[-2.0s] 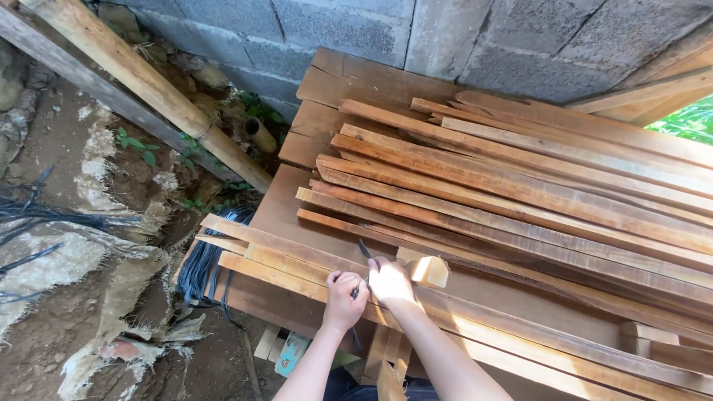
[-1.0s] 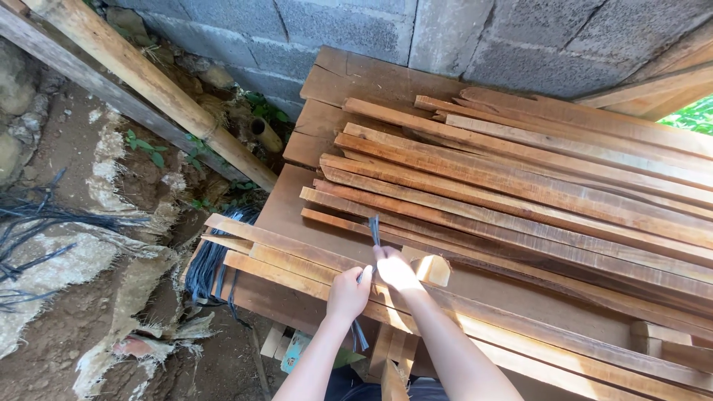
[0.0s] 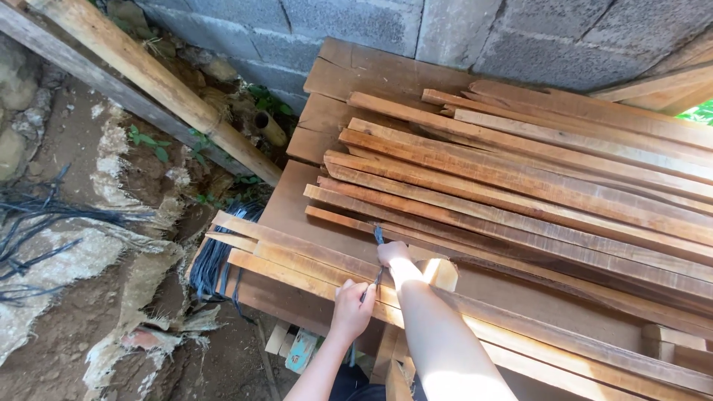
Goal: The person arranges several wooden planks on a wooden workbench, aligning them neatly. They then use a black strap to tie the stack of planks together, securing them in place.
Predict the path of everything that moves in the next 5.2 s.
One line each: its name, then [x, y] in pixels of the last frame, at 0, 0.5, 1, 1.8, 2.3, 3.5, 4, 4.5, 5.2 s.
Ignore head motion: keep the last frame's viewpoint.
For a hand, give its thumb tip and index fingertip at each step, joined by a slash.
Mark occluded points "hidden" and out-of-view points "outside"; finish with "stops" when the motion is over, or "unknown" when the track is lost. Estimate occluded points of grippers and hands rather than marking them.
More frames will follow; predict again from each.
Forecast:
black strap: [380, 274] [378, 280] [370, 293] [375, 276] [376, 264] [386, 246] [379, 263] stops
left hand: [373, 289]/[368, 303] [371, 296]/[376, 307] [360, 339]/[365, 362] [333, 217]/[326, 224] [361, 262]/[348, 227] [377, 253]/[379, 256] [375, 260]/[378, 260] [377, 257]/[378, 260] [367, 247]/[368, 251]
right hand: [384, 250]/[388, 256] [385, 248]/[387, 255] [381, 245]/[378, 251] [365, 249]/[367, 257] [370, 250]/[376, 266] [380, 247]/[389, 246] [387, 263]/[380, 260] [388, 267]/[386, 264] [393, 292]/[392, 281]

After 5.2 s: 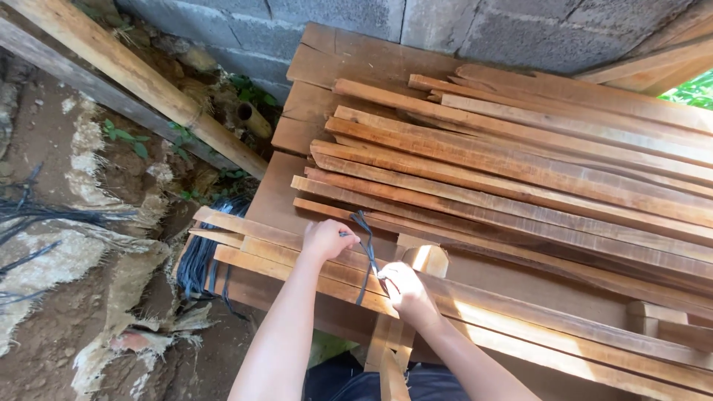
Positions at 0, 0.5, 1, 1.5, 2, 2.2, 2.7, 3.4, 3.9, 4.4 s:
black strap: [370, 258] [366, 265] [373, 259] [376, 257] [383, 262] [360, 257] [365, 281] [366, 280] [357, 266] [358, 259]
left hand: [354, 240]/[355, 244] [361, 228]/[360, 230] [372, 228]/[367, 230] [378, 253]/[374, 252] [375, 253]/[367, 248] [327, 287]/[297, 282] [321, 289]/[348, 277] [332, 282]/[355, 275] [333, 279]/[352, 275] [362, 284]/[368, 284]
right hand: [380, 285]/[379, 274] [369, 288]/[378, 292] [372, 280]/[384, 276] [377, 226]/[369, 232] [379, 215]/[374, 217] [354, 245]/[363, 243] [329, 267]/[347, 265] [329, 266]/[346, 264] [339, 252]/[366, 277] [332, 258]/[366, 273]

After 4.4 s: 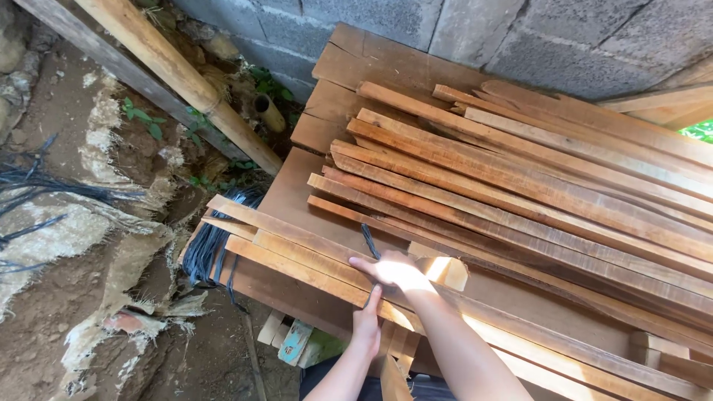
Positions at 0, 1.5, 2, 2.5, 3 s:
left hand: [376, 291]/[379, 291] [377, 303]/[382, 308] [363, 292]/[369, 294] [356, 282]/[347, 293] [354, 255]/[355, 249]
right hand: [350, 261]/[381, 280] [348, 259]/[373, 272] [347, 258]/[373, 275] [355, 244]/[358, 261] [364, 249]/[363, 254]

